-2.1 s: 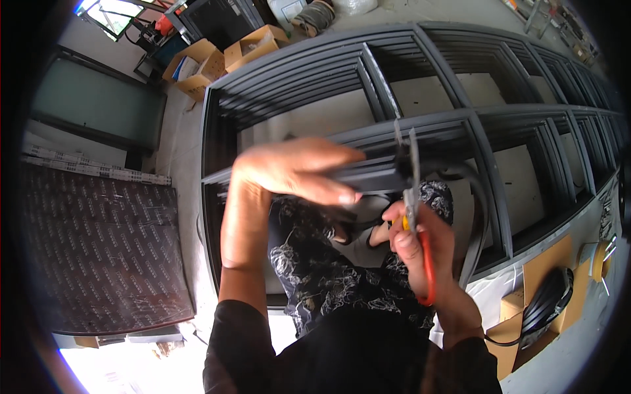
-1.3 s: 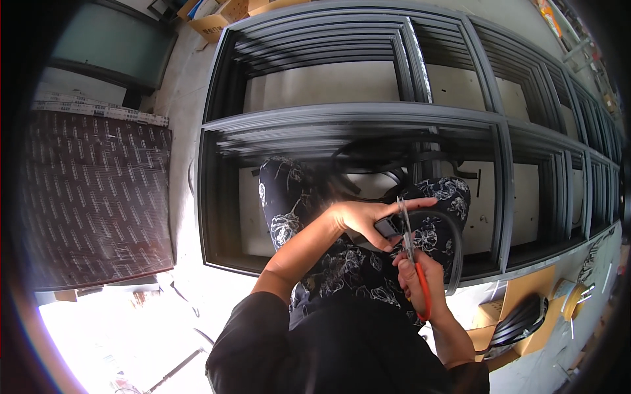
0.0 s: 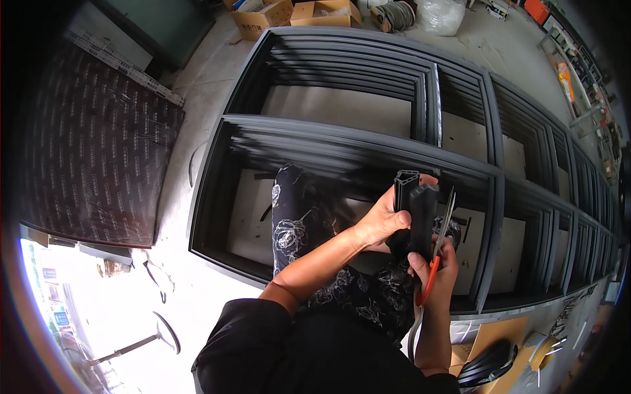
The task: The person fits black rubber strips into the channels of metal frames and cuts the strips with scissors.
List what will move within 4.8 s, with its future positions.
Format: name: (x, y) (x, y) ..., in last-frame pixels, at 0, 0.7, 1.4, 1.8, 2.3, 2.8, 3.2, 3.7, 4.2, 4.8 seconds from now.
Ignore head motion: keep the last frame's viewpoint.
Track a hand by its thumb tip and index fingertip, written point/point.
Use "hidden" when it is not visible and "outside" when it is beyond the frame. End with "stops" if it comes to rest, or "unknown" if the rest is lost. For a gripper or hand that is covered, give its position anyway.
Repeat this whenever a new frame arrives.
scissors with orange and yellow handles: (438, 246) (438, 238) (471, 186) (425, 232) (453, 261) (450, 255) (460, 263) (453, 265) (524, 250) (405, 266)
bundle of cut black rubber strips: (407, 202) (410, 205) (467, 106) (412, 114) (370, 184) (428, 244) (440, 257) (435, 269) (418, 231) (415, 205)
long black rubber supply strip: (418, 295) (413, 331) (447, 345) (428, 324) (449, 335) (451, 336) (455, 332) (455, 330) (455, 287) (455, 293)
left hand: (413, 219)/(432, 177) (433, 195)/(428, 205) outside outside (294, 79)/(296, 87) (410, 270)/(428, 217) (428, 272)/(449, 238) (422, 279)/(441, 256) (410, 234)/(419, 220) (404, 209)/(407, 203)
right hand: (410, 252)/(426, 240) (414, 239)/(428, 227) (434, 217)/(426, 183) (427, 262)/(390, 227) (437, 287)/(426, 264) (434, 277)/(430, 265) (444, 281)/(440, 276) (437, 283)/(436, 273) (528, 248)/(514, 231) (405, 261)/(390, 258)

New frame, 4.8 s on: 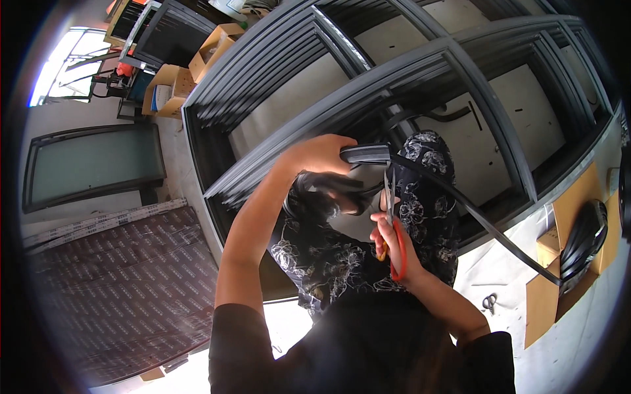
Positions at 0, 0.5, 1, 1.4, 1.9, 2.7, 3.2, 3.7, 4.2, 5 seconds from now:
scissors with orange and yellow handles: (390, 222) (386, 213) (389, 208) (396, 221) (396, 234) (390, 230) (444, 216) (467, 202) (455, 213) (461, 217)
bundle of cut black rubber strips: (360, 155) (360, 167) (361, 166) (354, 196) (351, 198) (353, 197) (343, 171) (354, 162) (309, 136) (277, 115)
long black rubber supply strip: (473, 212) (468, 216) (467, 215) (470, 212) (475, 214) (473, 213) (492, 239) (513, 273) (510, 282) (507, 287)
left hand: (348, 169)/(354, 158) (348, 189)/(344, 185) (349, 194)/(344, 194) (342, 222)/(336, 220) (348, 225)/(343, 231) (351, 225)/(347, 230) (351, 197)/(349, 197) (346, 182)/(333, 164) (243, 120)/(261, 118) (150, 117)/(160, 113)
right hand: (382, 219)/(373, 222) (376, 206)/(370, 206) (382, 205)/(376, 196) (386, 226)/(381, 211) (384, 238)/(381, 222) (377, 233)/(374, 224) (437, 199)/(432, 199) (461, 184)/(468, 178) (443, 215)/(454, 199) (455, 203)/(466, 191)

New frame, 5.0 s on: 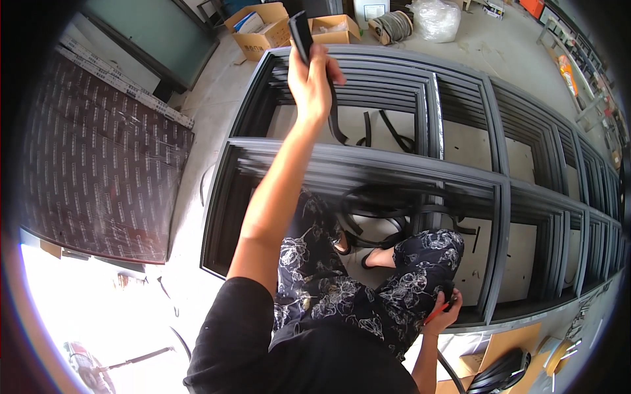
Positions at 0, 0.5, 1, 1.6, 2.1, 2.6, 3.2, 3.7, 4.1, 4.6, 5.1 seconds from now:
scissors with orange and yellow handles: (441, 305) (458, 209) (418, 209) (401, 210) (413, 217) (449, 219) (430, 254) (421, 264) (448, 199) (382, 227) (397, 210)
long black rubber supply strip: (449, 369) (434, 188) (408, 192) (417, 311) (417, 315) (421, 314) (421, 336) (423, 340) (455, 315) (459, 337) (447, 356)
short black rubber strip lengths: (314, 64) (389, 189) (376, 193) (382, 195) (389, 206) (382, 176) (364, 144) (330, 173) (333, 197) (331, 240) (326, 246)
left hand: (317, 47)/(324, 54) (391, 198)/(408, 194) (376, 217)/(405, 184) (384, 213)/(408, 193) (391, 228)/(410, 200) (401, 156)/(405, 152) (299, 10)/(311, 22) (264, 70)/(268, 78) (217, 162)/(224, 169) (260, 212)/(248, 202) (370, 243)/(365, 248)
right hand: (443, 293)/(455, 289) (422, 204)/(443, 186) (387, 201)/(403, 190) (386, 201)/(400, 188) (398, 208)/(406, 199) (418, 212)/(437, 195) (402, 270)/(404, 249) (406, 277)/(402, 264) (438, 220)/(431, 203) (382, 249)/(376, 238) (384, 221)/(384, 206)

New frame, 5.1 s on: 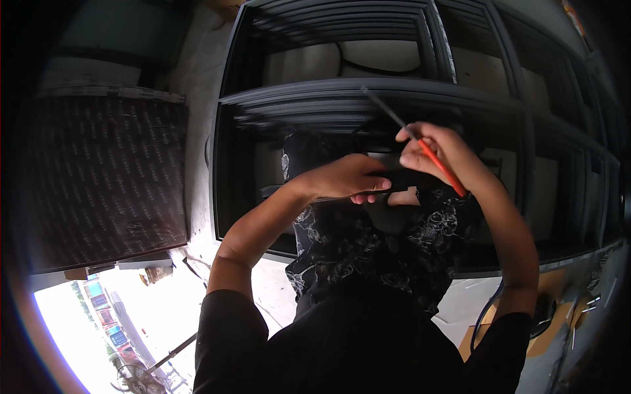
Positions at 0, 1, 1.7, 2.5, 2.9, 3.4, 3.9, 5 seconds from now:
scissors with orange and yellow handles: (419, 142) (401, 214) (402, 219) (459, 210) (517, 205) (487, 211) (576, 285) (527, 278)
long black rubber supply strip: (483, 313) (509, 215) (510, 216) (522, 269) (522, 269) (565, 241) (604, 204) (520, 275)
short black rubber strip lengths: (340, 193) (339, 194) (338, 199) (349, 179) (354, 182) (328, 199) (328, 196) (333, 192)
left hand: (391, 184)/(385, 190) (379, 186)/(367, 195) (380, 192)/(367, 199) (371, 176)/(367, 181) (369, 182)/(369, 184) (379, 210)/(371, 187) (378, 195)/(368, 179) (371, 194)/(363, 180)
right hand: (405, 156)/(403, 138) (388, 214)/(384, 204) (388, 219)/(389, 225) (446, 206)/(447, 199) (508, 199)/(515, 200) (486, 205)/(489, 201) (583, 271)/(583, 272) (531, 271)/(528, 277)

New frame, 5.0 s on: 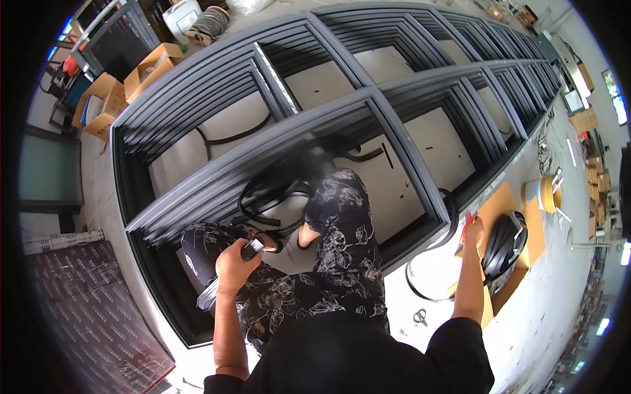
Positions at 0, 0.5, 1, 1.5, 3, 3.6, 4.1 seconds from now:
scissors with orange and yellow handles: (468, 223) (456, 230) (452, 224) (454, 230) stops
long black rubber supply strip: (449, 231) (425, 268) (400, 291) stops
short black rubber strip lengths: (232, 268) (236, 265) (225, 268) (155, 286) hidden hidden hidden
black rubber sealing strip: hidden hidden hidden hidden (278, 196) (208, 203) (197, 233)
left hand: (261, 254)/(250, 246) (263, 252)/(252, 245) (255, 247)/(244, 239) (142, 262)/(145, 268) (194, 284)/(188, 286) (224, 240)/(242, 231) (144, 242)/(149, 240)
right hand: (469, 214)/(471, 220) (452, 227)/(461, 229) (454, 223)/(466, 217) (402, 177)/(405, 168) (300, 183)/(299, 181) (235, 187)/(256, 182) (254, 200)/(276, 202)

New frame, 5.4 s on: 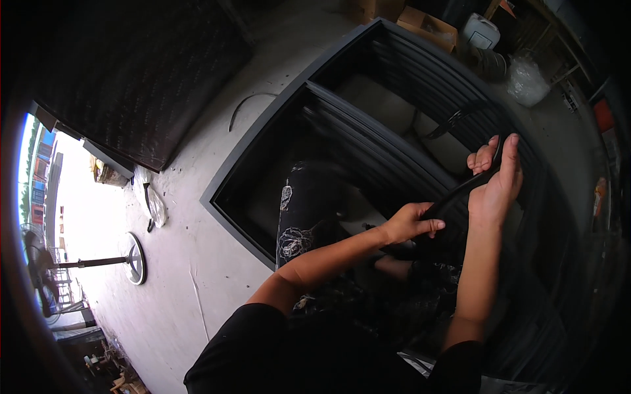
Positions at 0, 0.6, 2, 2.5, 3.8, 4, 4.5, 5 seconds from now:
black rubber sealing strip: (458, 192) (463, 182) (487, 244) (488, 245) (484, 243) (486, 242) stops
left hand: (443, 225)/(443, 219) (410, 142)/(405, 132) (506, 254)/(511, 241) (506, 252)/(511, 240) (505, 250)/(508, 239) (505, 251)/(509, 240) (503, 249)/(511, 240) (504, 251)/(515, 241)
right hand: (516, 138)/(491, 146) (513, 232)/(505, 229) (486, 245)/(486, 243) (483, 243)/(485, 243) (486, 238)/(487, 239) (487, 238)/(487, 238) (491, 240)/(490, 239) (494, 258)/(492, 255)

